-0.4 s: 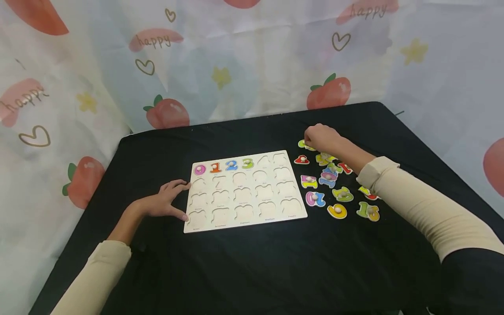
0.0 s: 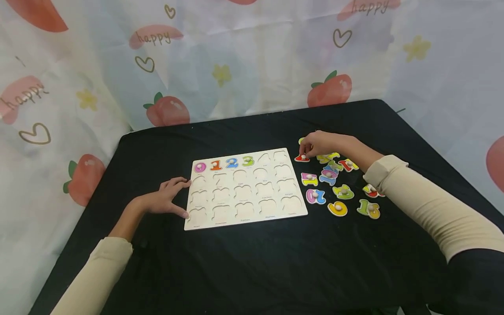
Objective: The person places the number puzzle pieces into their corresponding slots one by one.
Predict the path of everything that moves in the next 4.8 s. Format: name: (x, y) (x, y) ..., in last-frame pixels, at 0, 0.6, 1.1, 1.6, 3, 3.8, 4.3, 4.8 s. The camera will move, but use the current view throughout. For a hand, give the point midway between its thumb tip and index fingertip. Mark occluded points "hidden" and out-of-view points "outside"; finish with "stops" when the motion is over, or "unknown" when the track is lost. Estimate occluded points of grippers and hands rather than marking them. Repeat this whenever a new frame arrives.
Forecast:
red number 4 puzzle piece: (302, 158) (300, 157) (291, 157) (275, 160) (262, 159) stops
right hand: (312, 156) (311, 157) (300, 159) (284, 161) (272, 161) (278, 156) (310, 141) (323, 142)

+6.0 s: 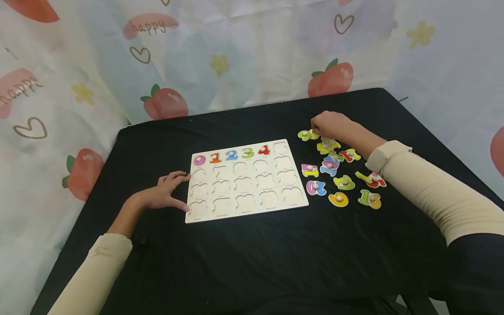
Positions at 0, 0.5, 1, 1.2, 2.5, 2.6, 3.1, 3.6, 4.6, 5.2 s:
yellow number 5 puzzle piece: (323, 148) (323, 147) (315, 145) (312, 145) (280, 147) stops
right hand: (322, 134) (333, 147) (326, 144) (321, 144) (289, 147) (288, 147) (288, 146) (287, 146) (324, 137) (349, 135)

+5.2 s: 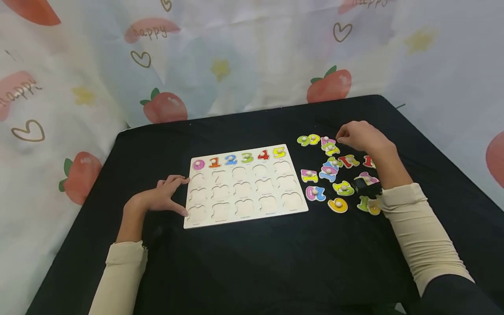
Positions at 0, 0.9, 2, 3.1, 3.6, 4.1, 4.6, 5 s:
green number 6 puzzle piece: (303, 140) (303, 140) (300, 142) (261, 146) (243, 156) (238, 160) (225, 168) (210, 178)
right hand: (348, 140) (337, 143) (310, 140) (271, 145) (255, 155) (247, 160) (232, 166) (218, 174)

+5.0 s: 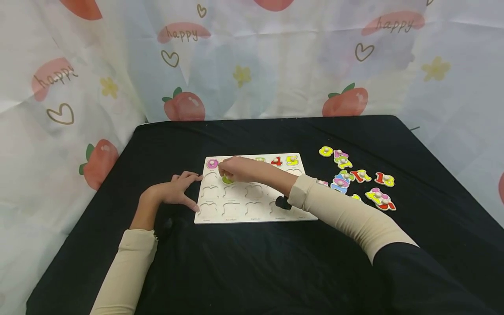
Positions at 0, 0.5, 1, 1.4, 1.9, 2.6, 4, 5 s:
green number 6 puzzle piece: (228, 179) (215, 177) (210, 178) stops
pink number 7 puzzle piece: (340, 155) (340, 155) (340, 155) (340, 155) (340, 155) (340, 155) (337, 150) (315, 142)
right hand: (235, 175) (221, 175) (216, 177) (215, 178) (224, 172) (271, 150) (347, 151) (326, 144)

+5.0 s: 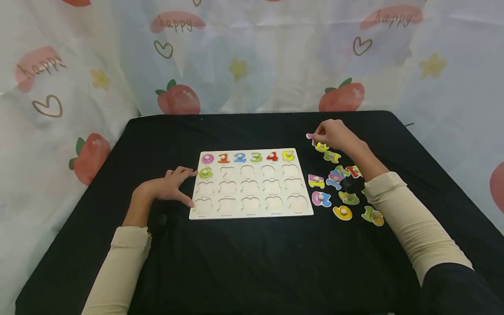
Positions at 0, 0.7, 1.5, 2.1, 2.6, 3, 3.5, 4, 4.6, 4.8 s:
pink number 7 puzzle piece: (312, 138) (292, 151) (262, 175) (240, 176) (231, 173) stops
right hand: (322, 140) (303, 149) (270, 172) (248, 175) (239, 172) (235, 172) (236, 172) (261, 164) (310, 151) (325, 146)

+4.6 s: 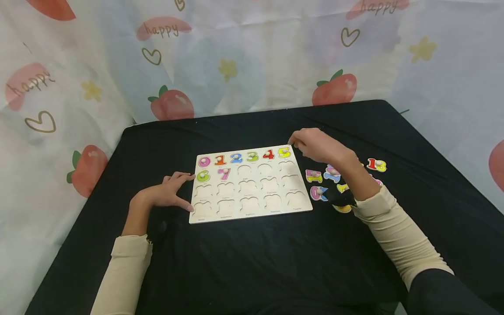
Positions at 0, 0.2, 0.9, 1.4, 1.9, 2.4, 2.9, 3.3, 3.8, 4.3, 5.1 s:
yellow number 8 puzzle piece: (316, 142) (316, 142) (317, 140) (312, 135) (282, 147) (260, 178) (257, 176) (249, 173) stops
right hand: (303, 146) (318, 140) (326, 146) (320, 142) (293, 156) (272, 189) (272, 191) (266, 189) (261, 187) stops

